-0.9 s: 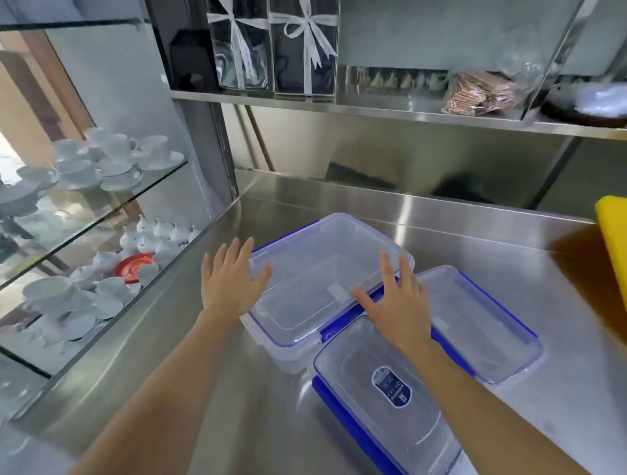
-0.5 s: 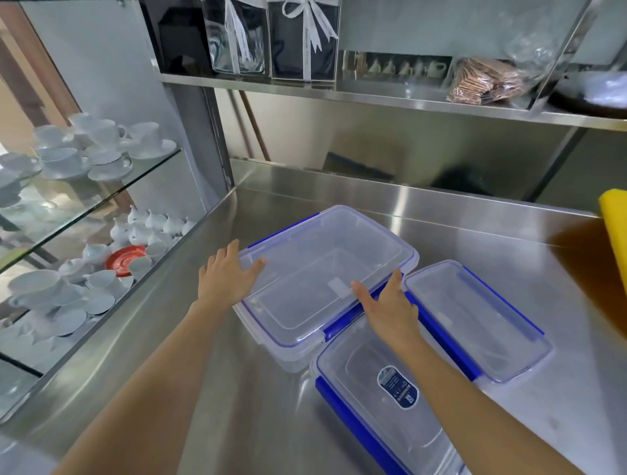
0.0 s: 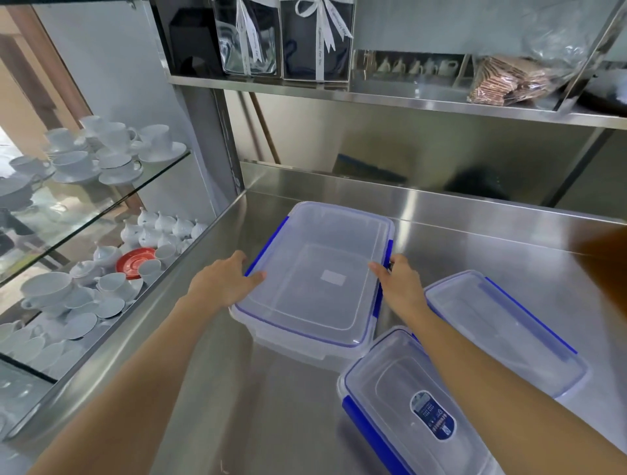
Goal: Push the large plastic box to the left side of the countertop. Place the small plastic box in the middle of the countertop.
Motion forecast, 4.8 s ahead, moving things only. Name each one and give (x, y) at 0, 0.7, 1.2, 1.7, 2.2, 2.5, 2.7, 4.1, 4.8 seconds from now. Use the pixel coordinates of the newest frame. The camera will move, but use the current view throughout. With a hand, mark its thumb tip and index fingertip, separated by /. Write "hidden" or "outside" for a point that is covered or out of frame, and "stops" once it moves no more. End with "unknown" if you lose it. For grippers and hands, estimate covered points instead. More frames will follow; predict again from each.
large clear plastic box with blue clips: (318, 276) (310, 258) (302, 226) (305, 225) (291, 222) stops
small clear plastic box with blue clips: (505, 335) (505, 335) (505, 335) (505, 335) (505, 335) (483, 335) (477, 328) (412, 231) (412, 231)
left hand: (263, 271)/(245, 262) (281, 251)/(273, 240) (274, 213)/(262, 206) (284, 201)/(266, 185) (445, 293)/(418, 263) (455, 314)/(425, 297) (455, 301)/(429, 293) (387, 252)/(384, 231) (410, 336)/(393, 318)
right hand: (371, 260)/(384, 265) (331, 259)/(358, 241) (318, 217)/(342, 207) (334, 210)/(360, 197) (470, 275)/(505, 259) (514, 321)/(543, 316) (512, 321)/(529, 326) (416, 269)/(432, 232) (427, 340)/(428, 321)

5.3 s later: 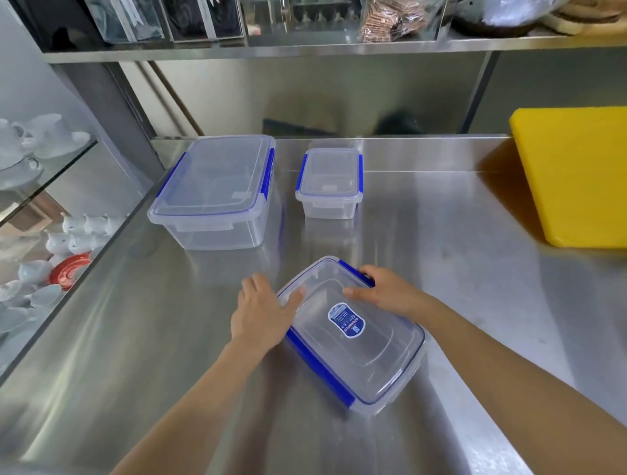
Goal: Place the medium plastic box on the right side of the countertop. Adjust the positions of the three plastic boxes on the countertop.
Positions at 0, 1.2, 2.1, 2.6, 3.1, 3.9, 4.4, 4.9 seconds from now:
small clear plastic box with blue clips: (330, 178) (330, 178) (330, 178) (330, 178) (330, 178) (347, 175) (360, 174) (361, 166)
medium clear plastic box with blue label: (351, 331) (413, 228) (411, 180) (469, 179) (474, 176) stops
left hand: (304, 291)/(269, 286) (399, 248)/(389, 227) (401, 187)/(387, 181) (462, 186)/(444, 181) (394, 159)/(378, 153) (328, 183)/(325, 177) (338, 182)/(337, 175) (224, 140)/(208, 138)
right hand: (340, 289)/(348, 285) (421, 263)/(430, 217) (426, 186)/(435, 165) (489, 180)/(497, 169) (471, 163)/(489, 155) (363, 184)/(378, 172) (373, 182)/(388, 172) (309, 161)/(322, 154)

